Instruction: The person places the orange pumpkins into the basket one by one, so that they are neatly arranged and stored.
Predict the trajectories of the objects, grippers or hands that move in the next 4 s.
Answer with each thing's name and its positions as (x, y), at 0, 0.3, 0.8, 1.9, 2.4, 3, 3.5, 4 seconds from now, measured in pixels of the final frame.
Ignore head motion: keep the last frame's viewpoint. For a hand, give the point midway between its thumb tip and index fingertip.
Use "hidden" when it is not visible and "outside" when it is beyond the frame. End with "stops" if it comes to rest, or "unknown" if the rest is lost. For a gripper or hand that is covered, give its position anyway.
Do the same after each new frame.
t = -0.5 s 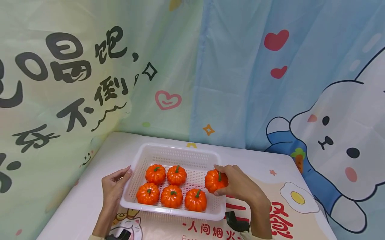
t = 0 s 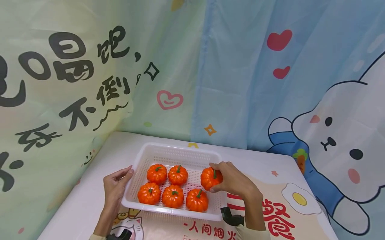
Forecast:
small orange pumpkin: (211, 179) (209, 178) (206, 176) (201, 176) stops
right hand: (213, 176) (211, 176) (208, 174) (205, 174) (204, 175) (204, 176) (204, 176) (204, 172)

